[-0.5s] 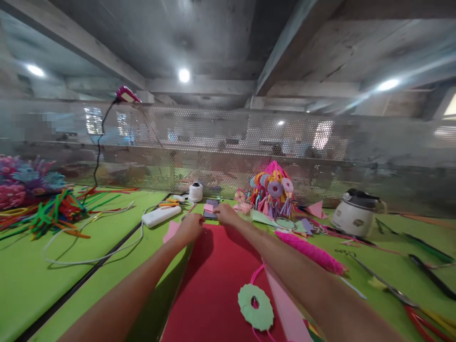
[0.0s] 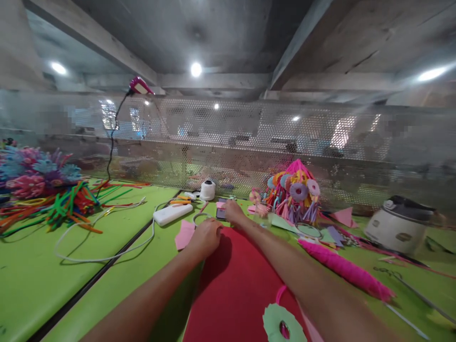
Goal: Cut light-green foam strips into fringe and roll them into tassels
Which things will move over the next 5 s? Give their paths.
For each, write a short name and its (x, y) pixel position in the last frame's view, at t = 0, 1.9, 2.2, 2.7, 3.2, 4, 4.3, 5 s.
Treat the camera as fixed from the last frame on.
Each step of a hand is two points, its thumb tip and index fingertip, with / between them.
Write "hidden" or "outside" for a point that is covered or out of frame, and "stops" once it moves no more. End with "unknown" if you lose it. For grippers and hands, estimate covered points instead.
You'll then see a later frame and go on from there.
light-green scalloped foam ring with pink cord: (284, 328) (284, 328) (284, 328) (277, 335) (276, 335) (278, 337) (279, 335) (295, 313)
left hand: (218, 230)/(224, 230) (232, 258)/(227, 260) (254, 301)/(257, 301) (262, 320)/(259, 318) (266, 317)/(260, 319) (274, 321)/(270, 329) unknown
right hand: (222, 212)/(222, 207) (308, 307)/(291, 305) (304, 308)/(306, 317) outside/(295, 334) (289, 337)/(285, 323) outside/(287, 324) outside/(285, 327) (312, 333)/(294, 316)

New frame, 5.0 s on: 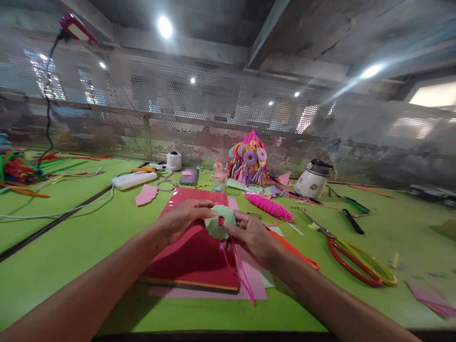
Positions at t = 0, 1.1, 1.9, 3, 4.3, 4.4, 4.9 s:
light-green scalloped foam ring with pink cord: (220, 221) (216, 207) (214, 206) (203, 206) (211, 234) stops
left hand: (221, 215)/(223, 215) (217, 196)/(221, 196) (217, 195)/(218, 199) (207, 195)/(208, 198) (219, 228)/(218, 230) (219, 228)/(220, 226) (221, 215)/(223, 221)
right hand: (223, 224)/(219, 222) (216, 234)/(215, 259) (215, 238)/(212, 264) unknown

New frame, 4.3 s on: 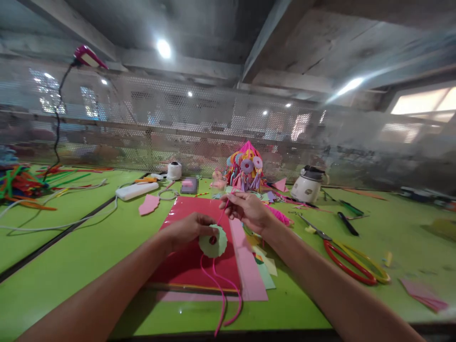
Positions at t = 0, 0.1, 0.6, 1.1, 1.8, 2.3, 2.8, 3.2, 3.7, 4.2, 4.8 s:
light-green scalloped foam ring with pink cord: (213, 240) (213, 242) (215, 241) (208, 244) (206, 231) (204, 225) (211, 227) (224, 212) (223, 230) (233, 234) (241, 233)
left hand: (220, 234)/(219, 236) (220, 234)/(221, 232) (222, 222)/(224, 227) (219, 229)/(216, 231) (212, 218)/(210, 219) (211, 211)/(210, 216) (215, 208)/(215, 210) (224, 232)/(220, 234) (202, 238)/(188, 246) (201, 243)/(181, 251) (203, 224)/(197, 232)
right hand: (226, 197)/(224, 201) (227, 197)/(224, 201) (224, 198)/(221, 203) (225, 196)/(224, 200) (236, 198)/(235, 193) (221, 212)/(217, 206) (216, 219)/(214, 214) (229, 206)/(230, 202) (233, 216)/(232, 218) unknown

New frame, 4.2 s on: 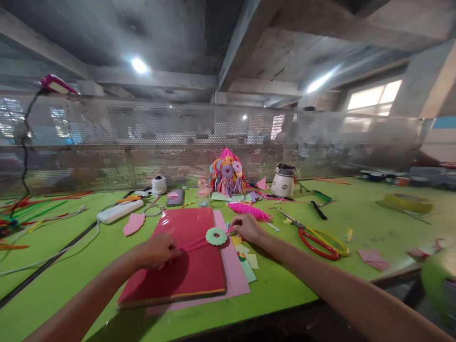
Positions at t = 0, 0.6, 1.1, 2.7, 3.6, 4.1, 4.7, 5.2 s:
light-green rectangular foam sheet: (220, 197) (220, 197) (220, 197) (226, 192) (223, 199) (225, 190) (228, 179) (205, 169)
left hand: (186, 251)/(168, 262) (187, 232)/(182, 241) (201, 237)/(199, 250) (202, 241)/(203, 253) (203, 243)/(204, 255) (202, 242)/(203, 253) (202, 242)/(201, 254) (188, 207)/(200, 225)

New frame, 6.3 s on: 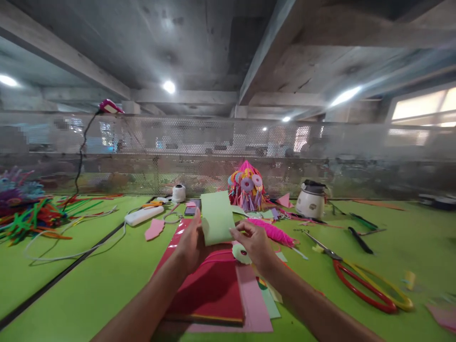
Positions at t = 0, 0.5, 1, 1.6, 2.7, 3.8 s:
light-green rectangular foam sheet: (217, 218) (215, 229) (217, 237) (221, 240) (223, 242) (229, 253)
left hand: (208, 214)/(223, 212) (205, 214)/(222, 217) (222, 233)/(221, 220) (225, 233)/(224, 228) (227, 232)/(226, 232) (228, 235)/(226, 236)
right hand: (231, 229)/(236, 237) (229, 237)/(236, 247) (228, 237)/(232, 247) (232, 234)/(234, 243) (231, 235)/(238, 243) (232, 235)/(237, 246)

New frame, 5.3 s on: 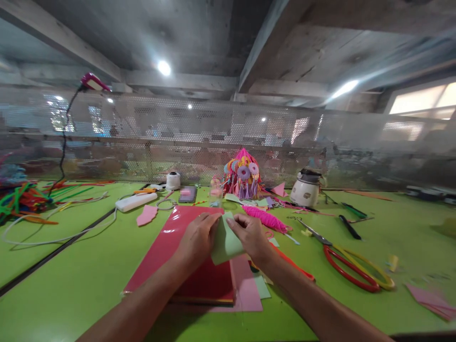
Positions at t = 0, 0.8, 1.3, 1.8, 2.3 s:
left hand: (219, 222)/(224, 219) (218, 222)/(222, 224) (219, 223)/(222, 227) (217, 222)/(219, 227) (209, 218)/(211, 223)
right hand: (227, 218)/(231, 230) (227, 218)/(229, 230) (228, 218)/(229, 229) (222, 229)/(224, 233) (218, 240)/(219, 240)

